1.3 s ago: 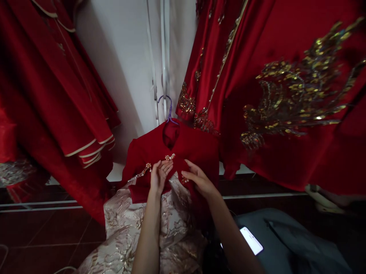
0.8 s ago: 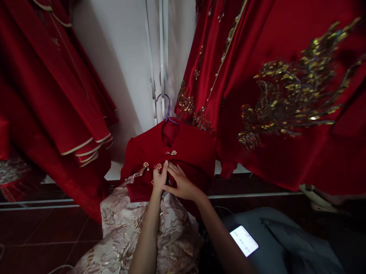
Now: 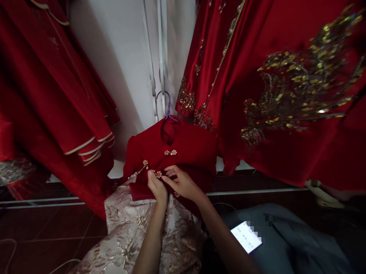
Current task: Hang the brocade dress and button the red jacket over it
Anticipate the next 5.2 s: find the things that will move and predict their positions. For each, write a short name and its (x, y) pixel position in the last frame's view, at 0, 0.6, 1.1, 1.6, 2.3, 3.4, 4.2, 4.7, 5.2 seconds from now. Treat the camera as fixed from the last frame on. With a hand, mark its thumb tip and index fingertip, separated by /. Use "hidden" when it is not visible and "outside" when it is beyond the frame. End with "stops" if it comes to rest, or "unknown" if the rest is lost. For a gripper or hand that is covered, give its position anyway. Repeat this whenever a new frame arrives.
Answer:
left hand: (150, 174)/(158, 175) (155, 171)/(158, 174) (154, 169)/(145, 168) (153, 168)/(147, 166) (144, 168)/(143, 166) (149, 166)/(146, 165) (156, 190)/(159, 183) (157, 186)/(157, 182) (158, 184)/(156, 180)
right hand: (164, 179)/(165, 172) (162, 173)/(160, 171) (164, 177)/(166, 170) (166, 174)/(167, 167) (156, 166)/(156, 162) (155, 165)/(152, 164) (174, 188)/(174, 186) (176, 189)/(175, 185) (161, 180)/(161, 176)

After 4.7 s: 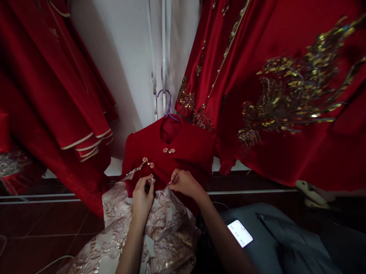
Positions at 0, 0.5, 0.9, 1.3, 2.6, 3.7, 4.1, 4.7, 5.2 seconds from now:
left hand: (155, 182)/(155, 179) (156, 181)/(154, 177) (157, 182)/(155, 177) (156, 182)/(154, 175) (158, 183)/(157, 180) (159, 183)/(159, 181) (158, 183)/(158, 182) (148, 170)/(151, 168) (148, 164)/(149, 160)
right hand: (173, 186)/(173, 182) (159, 177)/(159, 173) (160, 177)/(160, 175) (160, 181)/(158, 179) (164, 187)/(161, 177) (161, 181)/(162, 178) (161, 182)/(161, 179) (165, 187)/(165, 183) (166, 192)/(165, 188)

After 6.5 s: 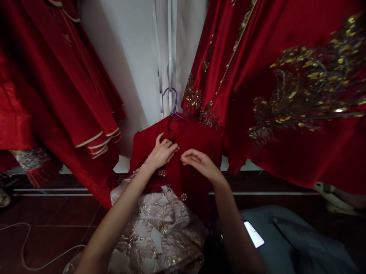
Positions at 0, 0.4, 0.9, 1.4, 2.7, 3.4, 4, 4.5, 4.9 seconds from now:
red jacket with flower buttons: (177, 158) (177, 156) (179, 159) (173, 140) (139, 178) stops
pink and gold brocade dress: (154, 230) (154, 230) (154, 230) (154, 230) (166, 208) (163, 210) (168, 208) (168, 212) (166, 212)
left hand: (177, 151)/(176, 150) (177, 150)/(176, 150) (157, 145)/(156, 135) (130, 134)/(132, 130) (154, 129)/(154, 131) (135, 155)/(136, 155) (171, 153)/(173, 154) (170, 155)/(171, 157) (174, 154)/(175, 156)
right hand: (184, 162)/(182, 160) (187, 157)/(186, 155) (186, 134)/(181, 132) (196, 133)/(200, 136) (222, 138)/(217, 132) (208, 163)/(204, 164) (215, 135)/(211, 135) (235, 133)/(233, 133) (219, 128)/(215, 127)

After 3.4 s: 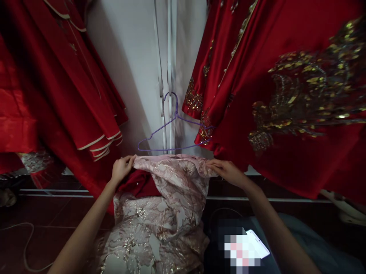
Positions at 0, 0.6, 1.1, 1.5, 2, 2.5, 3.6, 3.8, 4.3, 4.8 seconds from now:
pink and gold brocade dress: (161, 215) (165, 214) (165, 218) (161, 219) (160, 217) (162, 223) (163, 222) (161, 219) stops
left hand: (136, 157)/(137, 157) (170, 157)/(173, 157) (169, 159)/(171, 161) (173, 158)/(175, 160) (169, 160)/(170, 161) (173, 156)/(175, 156) (148, 138)/(149, 138) (147, 139)/(148, 141) (147, 147)/(149, 139) (127, 177)/(131, 171)
right hand: (208, 167)/(204, 168) (215, 139)/(211, 139) (236, 137)/(234, 137) (219, 131)/(215, 131) (240, 135)/(237, 134) (212, 129)/(208, 129) (205, 132)/(206, 133) (212, 134)/(213, 136) (210, 127)/(210, 128) (209, 127)/(210, 131)

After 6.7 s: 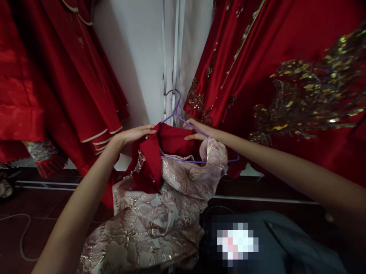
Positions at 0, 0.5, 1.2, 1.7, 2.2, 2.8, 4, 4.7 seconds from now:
red jacket with flower buttons: (157, 152) (166, 149) (172, 152) (175, 151) (179, 157) stops
left hand: (156, 132)/(157, 133) (158, 133)/(156, 138) (161, 141)/(159, 137) (159, 148)/(157, 146) (175, 159)/(173, 151) (176, 161)/(177, 158) (177, 157)/(179, 158) (174, 165)/(179, 158)
right hand: (186, 139)/(185, 131) (229, 135)/(228, 128) (194, 129)/(193, 135) (192, 147)/(195, 144) (180, 154)/(182, 147) (179, 154)/(178, 150) (179, 155)/(179, 149) (185, 165)/(188, 163)

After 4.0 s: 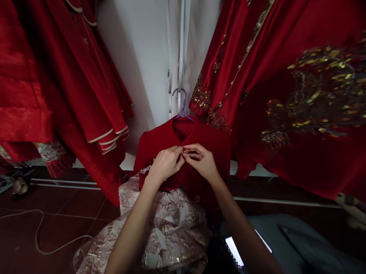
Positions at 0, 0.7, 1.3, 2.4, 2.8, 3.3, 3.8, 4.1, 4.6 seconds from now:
left hand: (184, 157)/(185, 158) (180, 165)/(185, 158) (169, 158)/(181, 158) (165, 162)/(167, 172) (155, 162)/(158, 162) (154, 163)/(159, 162) (160, 162)/(160, 160) stops
right hand: (185, 155)/(185, 149) (192, 166)/(194, 163) (184, 166)/(180, 159) (170, 169)/(174, 167) (170, 169)/(173, 167) (167, 164)/(169, 163) (166, 161)/(167, 160) stops

